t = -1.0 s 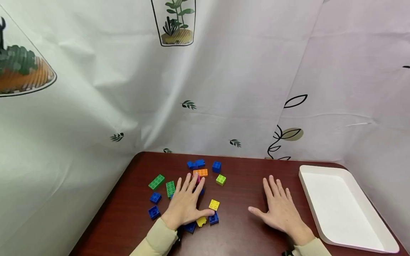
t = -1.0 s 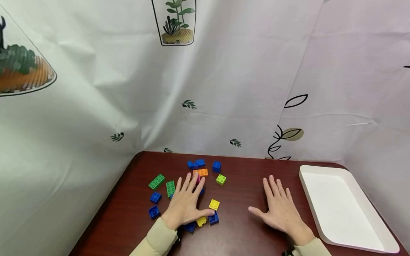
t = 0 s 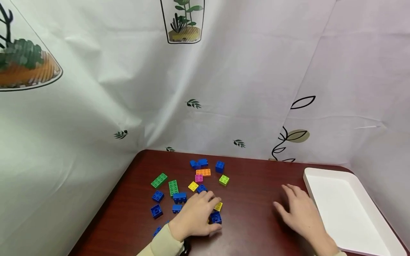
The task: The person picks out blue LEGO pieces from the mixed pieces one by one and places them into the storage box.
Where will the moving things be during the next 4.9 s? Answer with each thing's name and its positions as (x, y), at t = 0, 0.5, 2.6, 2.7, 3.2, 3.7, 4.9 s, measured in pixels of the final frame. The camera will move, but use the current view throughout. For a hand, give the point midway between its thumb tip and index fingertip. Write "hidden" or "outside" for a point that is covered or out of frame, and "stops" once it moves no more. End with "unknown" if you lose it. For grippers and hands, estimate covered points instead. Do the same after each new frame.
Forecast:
white plastic tray: (350, 210) (349, 211) (256, 225) stops
blue square brick: (216, 218) (218, 220) (217, 207) (218, 207) (223, 205) (233, 197) (240, 196)
left hand: (219, 216) (219, 223) (219, 211) (220, 210) (226, 208) (234, 200) (239, 196)
right hand: (279, 197) (324, 217) (226, 238) (233, 233) (275, 204) (273, 212) (283, 226)

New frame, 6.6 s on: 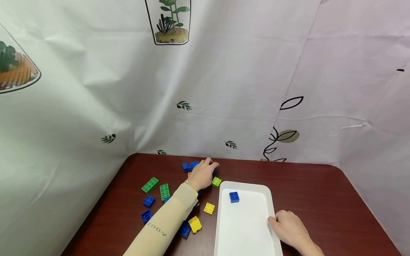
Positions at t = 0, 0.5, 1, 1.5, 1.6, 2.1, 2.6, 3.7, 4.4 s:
tall blue square brick: (215, 171) (212, 173) (211, 175) (221, 193) (224, 197) (232, 218) (232, 224) (230, 232) (230, 232)
left hand: (213, 170) (210, 173) (209, 174) (221, 194) (224, 199) (234, 222) (233, 228) (229, 214) (207, 198)

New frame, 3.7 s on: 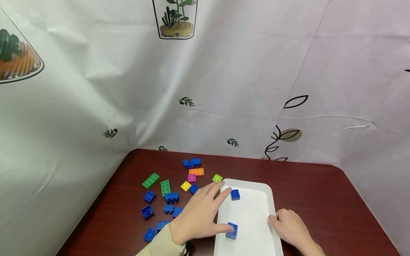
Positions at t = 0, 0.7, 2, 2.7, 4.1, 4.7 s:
blue square brick: (194, 188) hidden (199, 196) (211, 205) (233, 255) (226, 255)
left hand: (230, 212) (209, 196) (194, 199) (211, 208) outside outside

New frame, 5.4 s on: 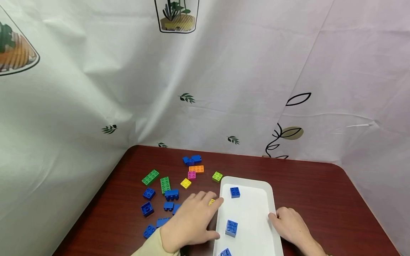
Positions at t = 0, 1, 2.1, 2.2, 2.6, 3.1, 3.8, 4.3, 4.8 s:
blue six-stud brick: (172, 194) hidden (179, 194) (181, 192) (190, 189) (203, 186) (229, 194) (239, 206) (238, 210)
left hand: (220, 222) (182, 196) (174, 194) (176, 192) (188, 192) (202, 189) (229, 196) (240, 206) (239, 208)

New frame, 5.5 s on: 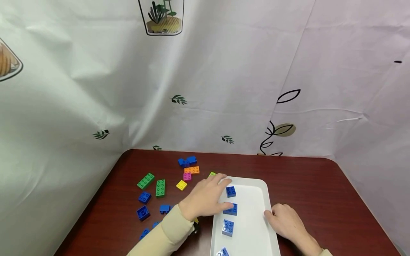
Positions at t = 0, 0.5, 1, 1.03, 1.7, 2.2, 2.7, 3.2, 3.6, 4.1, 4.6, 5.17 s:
blue brick: (185, 164) hidden hidden hidden (188, 164) (187, 165) (194, 164) (211, 172) (223, 184) (229, 194) (229, 199) (228, 197)
left hand: (230, 195) (207, 174) (188, 162) (188, 162) (185, 166) (184, 165) (191, 165) (208, 175) (223, 187) (229, 195) (233, 199) (225, 184)

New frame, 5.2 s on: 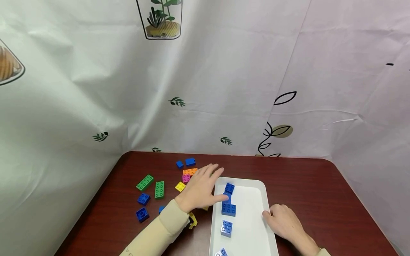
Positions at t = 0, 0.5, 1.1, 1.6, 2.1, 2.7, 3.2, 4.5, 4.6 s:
blue rectangular brick: (190, 162) (190, 162) (190, 162) (191, 161) (188, 167) (182, 170) (180, 173) (219, 196) (226, 202)
left hand: (223, 184) (208, 173) (196, 167) (194, 171) (187, 169) (176, 174) (175, 175) (220, 199) (226, 205)

